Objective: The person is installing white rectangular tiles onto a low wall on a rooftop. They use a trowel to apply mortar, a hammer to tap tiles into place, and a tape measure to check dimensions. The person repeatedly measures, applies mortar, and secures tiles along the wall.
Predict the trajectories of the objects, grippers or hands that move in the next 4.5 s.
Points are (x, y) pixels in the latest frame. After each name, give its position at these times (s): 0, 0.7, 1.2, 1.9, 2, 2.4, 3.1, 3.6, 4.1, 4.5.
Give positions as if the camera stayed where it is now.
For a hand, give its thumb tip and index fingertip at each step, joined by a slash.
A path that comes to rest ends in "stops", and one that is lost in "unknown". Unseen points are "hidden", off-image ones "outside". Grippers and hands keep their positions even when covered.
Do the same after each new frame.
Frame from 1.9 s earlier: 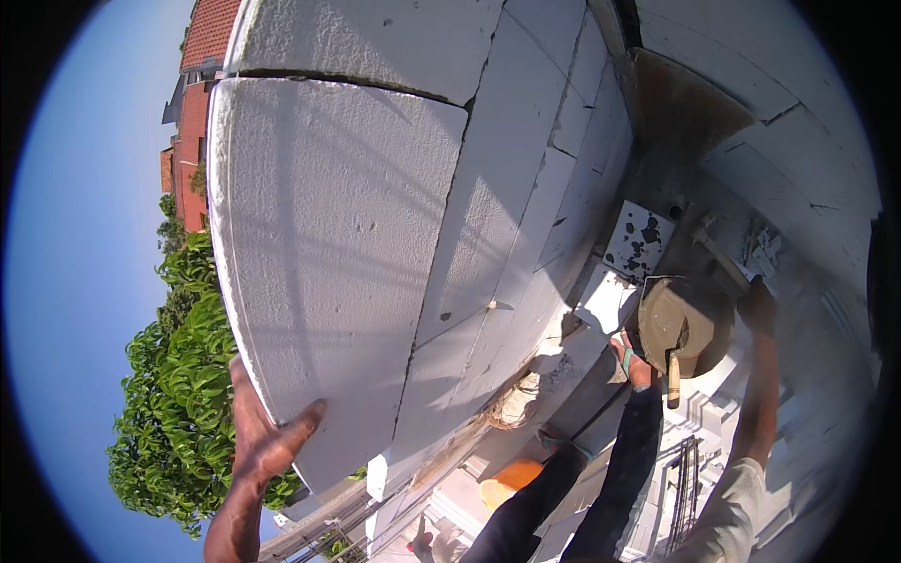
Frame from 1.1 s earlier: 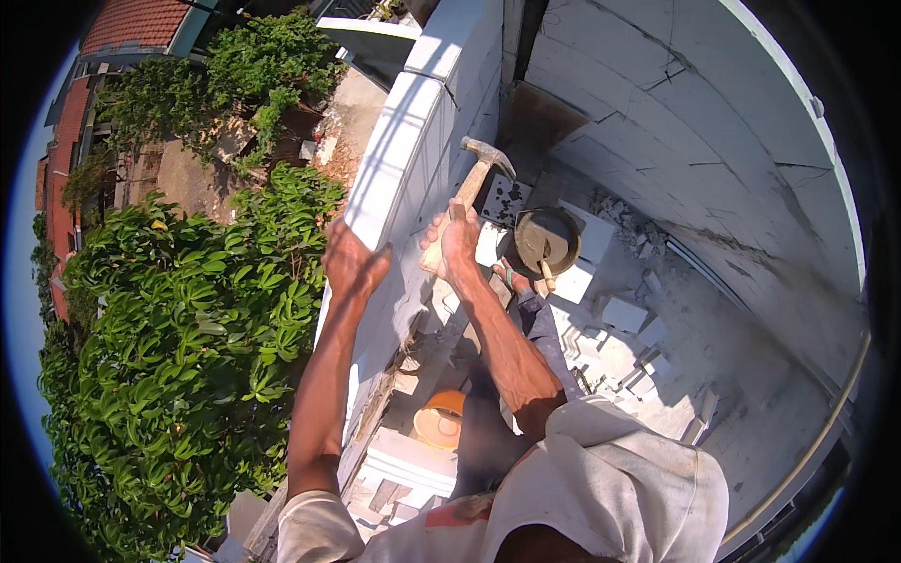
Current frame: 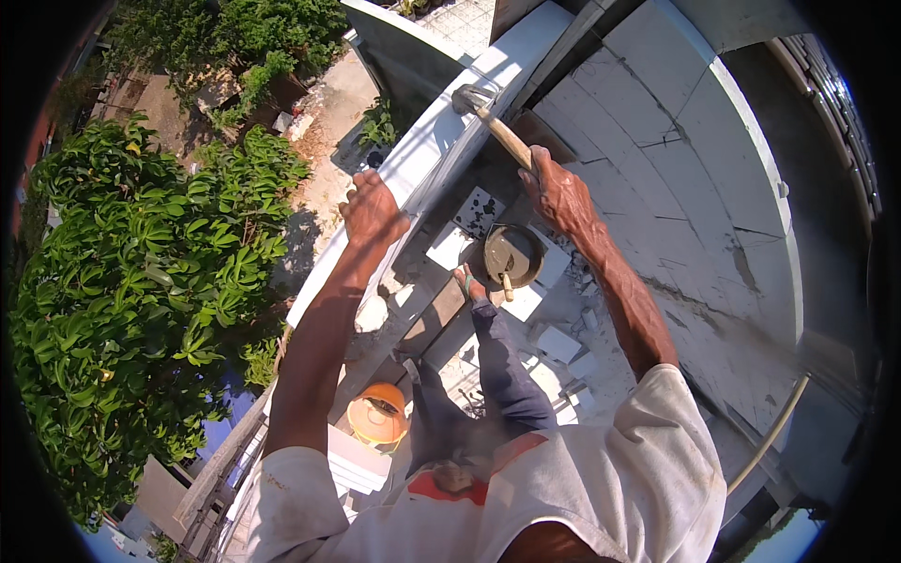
claw hammer with wooden handle: (507, 138) (495, 137) (506, 120) (251, 317) (243, 362) (293, 338) (286, 355) (298, 337) (271, 354) (314, 332)
left hand: (399, 221)/(377, 186) (406, 200)/(376, 177) (386, 188)/(367, 188) (394, 158)/(393, 155) (372, 184)/(372, 180) (375, 180)/(371, 179) (375, 177)/(370, 176) (377, 168)/(369, 170) (379, 178)/(374, 177) (379, 189)/(364, 187)
right hand: (524, 174)/(532, 154) (519, 175)/(532, 163) (533, 150)/(546, 137) (248, 302)/(238, 305) (247, 364)/(247, 362) (275, 323)/(279, 325) (279, 336)/(277, 343) (286, 338)/(285, 334) (267, 337)/(257, 343) (349, 343)/(341, 304)

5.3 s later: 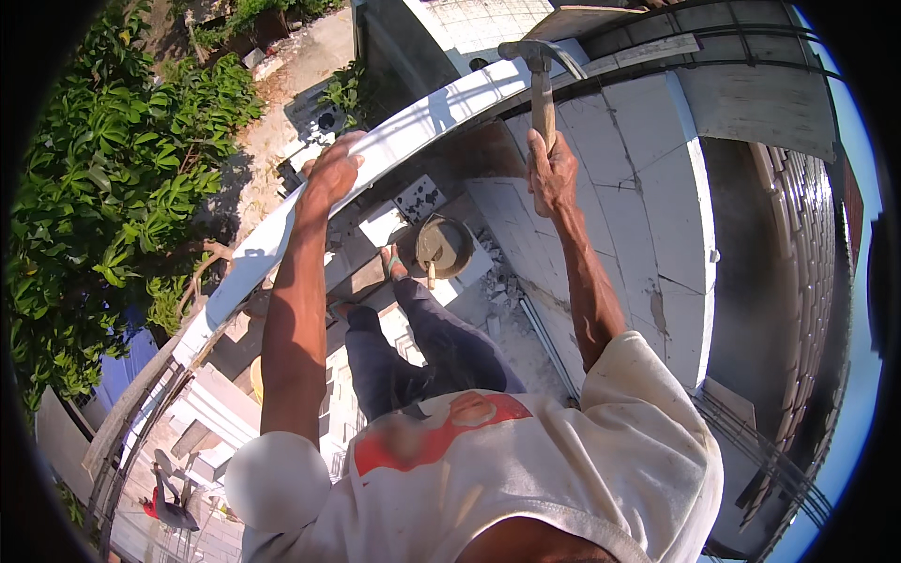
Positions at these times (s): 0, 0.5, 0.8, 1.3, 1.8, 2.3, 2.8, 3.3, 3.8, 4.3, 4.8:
claw hammer with wooden handle: (542, 106) (521, 123) (516, 128) (488, 142) (484, 149) (507, 261) (515, 303) (509, 269) (470, 295) (501, 267) (548, 283)
left hand: (356, 164)/(363, 138) (357, 160)/(369, 137) (359, 157)/(367, 134) (362, 157)/(369, 134) (364, 148)/(369, 125) (364, 160)/(364, 134) (364, 166)/(359, 133) (258, 183)/(253, 172) (324, 344)/(324, 356) (326, 342)/(323, 333) (329, 317)/(325, 314)
right hand: (530, 134)/(533, 149) (522, 153)/(538, 159) (521, 160)/(538, 170) (498, 168)/(518, 174) (494, 175)/(515, 183) (503, 277)/(513, 289) (509, 314)/(517, 326) (512, 290)/(520, 297) (488, 316)/(497, 321) (484, 279)/(489, 289) (515, 287)/(510, 296)

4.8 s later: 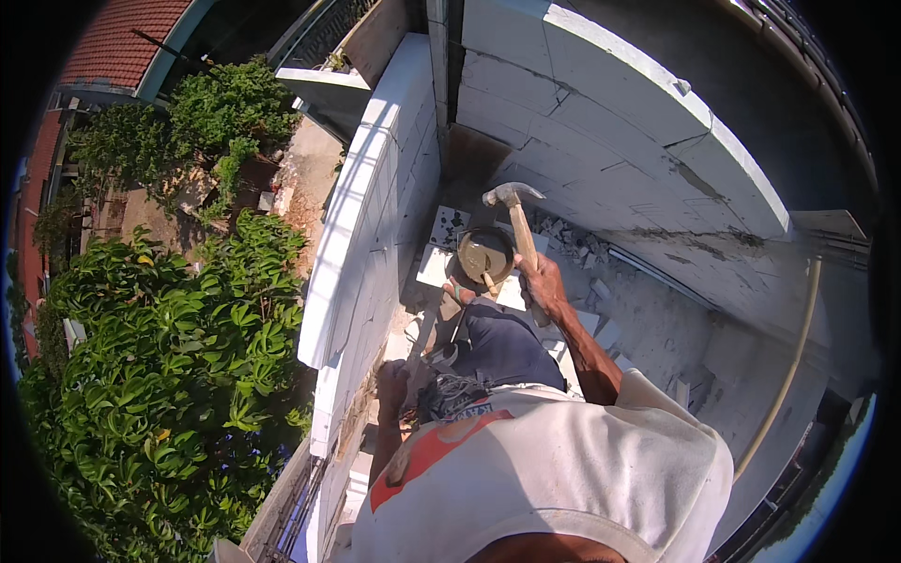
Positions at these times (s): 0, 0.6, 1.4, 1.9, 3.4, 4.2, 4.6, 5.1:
claw hammer with wooden handle: (524, 238) (644, 66) (645, 67) (626, 139) stops
left hand: (406, 367)/(404, 366) (401, 365)/(404, 369) (440, 387)/(436, 389) (447, 407)/(442, 403) (460, 403)/(466, 409) stops
right hand: (518, 257)/(522, 267) (638, 94)/(650, 78) (648, 74)/(654, 53) (534, 310)/(536, 289) (425, 407)/(417, 412) (425, 414)/(415, 426) (423, 414)/(423, 422) (423, 418)/(424, 423)

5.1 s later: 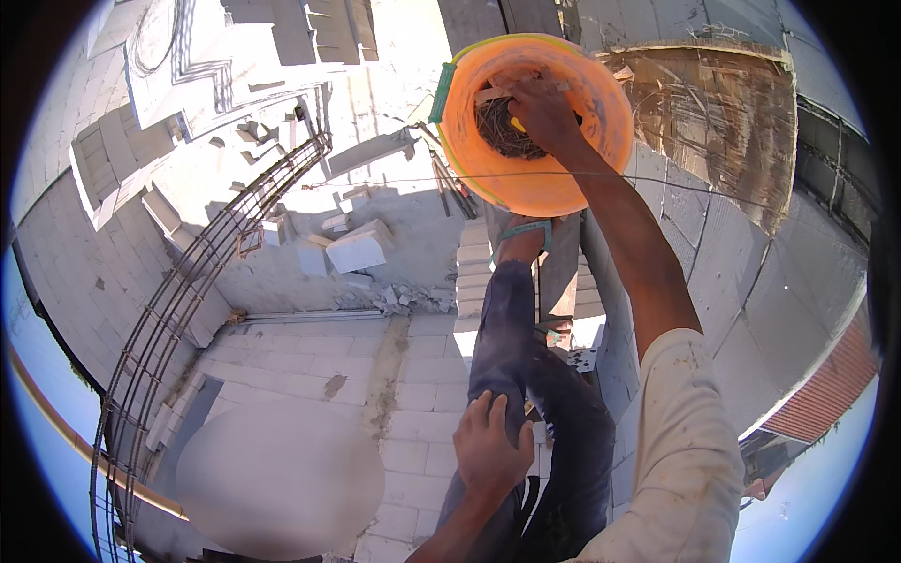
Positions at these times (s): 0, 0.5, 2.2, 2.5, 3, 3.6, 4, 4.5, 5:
black and yellow tape measure: (527, 127) (617, 190) outside outside outside (687, 553) outside (683, 556) (680, 552)
left hand: (524, 426)/(502, 398) (532, 411)/(508, 388) (767, 409)/(762, 395) (813, 316)/(802, 295) (792, 283)/(782, 264) (796, 263)/(781, 248) (812, 302)/(799, 288) (810, 267)/(799, 251) (814, 269)/(801, 255)
right hand: (524, 115)/(516, 104) (569, 159)/(585, 134) (585, 520)/(609, 512) (600, 531)/(623, 525) (639, 507)/(666, 495) (641, 488)/(670, 479) (642, 492)/(671, 483) (650, 495)/(673, 488) (652, 491)/(671, 480)

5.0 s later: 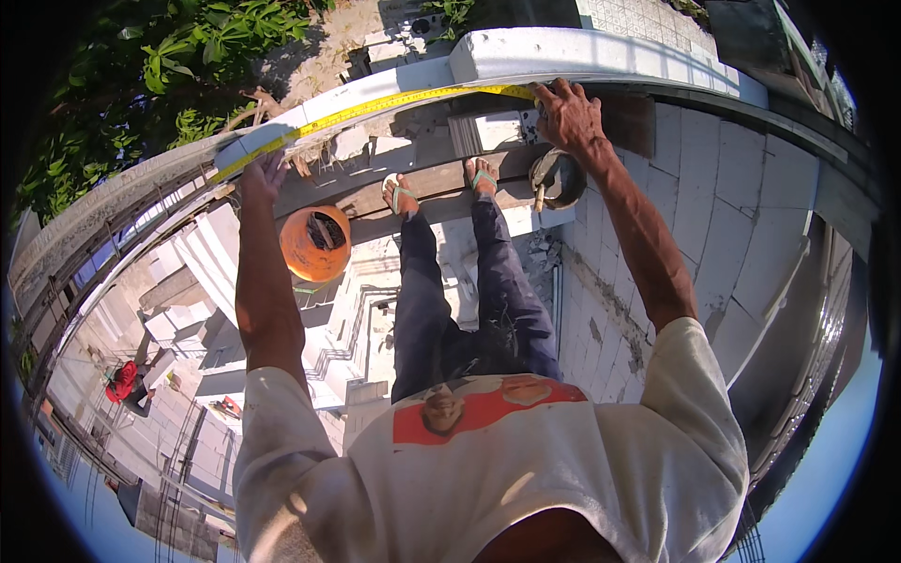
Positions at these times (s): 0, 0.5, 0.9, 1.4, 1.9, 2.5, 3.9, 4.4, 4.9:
black and yellow tape measure: (542, 104) (548, 102) (568, 143) (513, 226) (463, 216) (339, 229) hidden hidden hidden
left hand: (259, 152)/(267, 147) (268, 151)/(273, 147) (284, 175)/(294, 170) (423, 237)/(423, 233) (472, 266)/(445, 264) (440, 265)/(425, 278) (424, 242)/(408, 222) (432, 244)/(403, 218) (441, 232)/(424, 214)
right hand: (547, 114)/(535, 86) (552, 115)/(539, 84) (584, 154)/(566, 119) (518, 226)/(498, 208) (475, 231)/(455, 207) (332, 236)/(338, 225) (542, 315)/(543, 313) (524, 247)/(526, 249) (521, 187)/(520, 191)

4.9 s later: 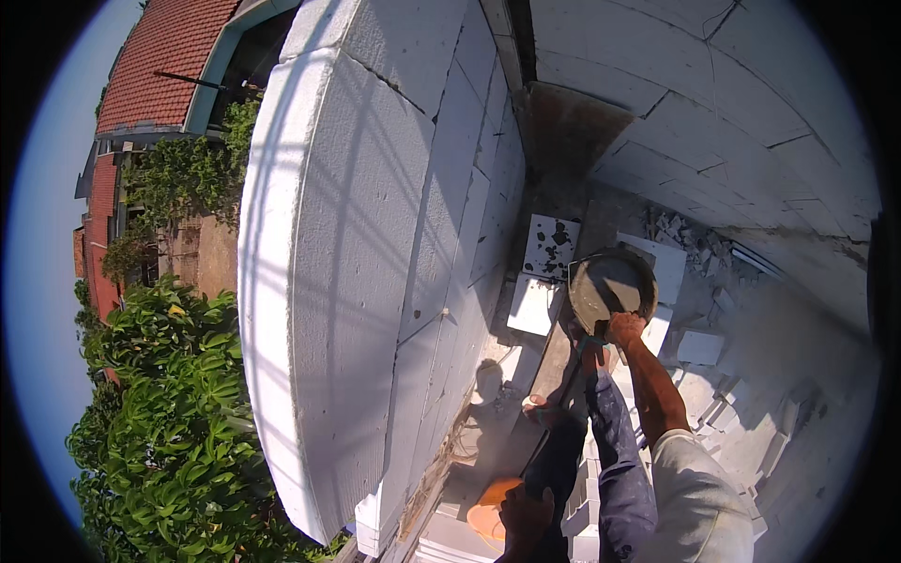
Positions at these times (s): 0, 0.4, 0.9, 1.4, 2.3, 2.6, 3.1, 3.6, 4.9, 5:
mortar trowel with wooden handle: (612, 300) (628, 300) (615, 313) (562, 119) outside (457, 34) (625, 305) (624, 303) (571, 320) (613, 314)
left hand: (549, 492)/(524, 487) (546, 483)/(519, 482) (547, 470)/(523, 464) (550, 458)/(528, 453) (556, 458)/(536, 452) (552, 464)/(532, 460) (551, 477)/(528, 473) stops
right hand: (606, 324)/(613, 323) (636, 318)/(640, 322) (623, 339)/(628, 343) (623, 220)/(592, 224) (528, 8)/outside (603, 149)/(567, 69) (637, 334)/(647, 329) (629, 330)/(631, 333) (608, 376)/(611, 367) (620, 355)/(628, 349)

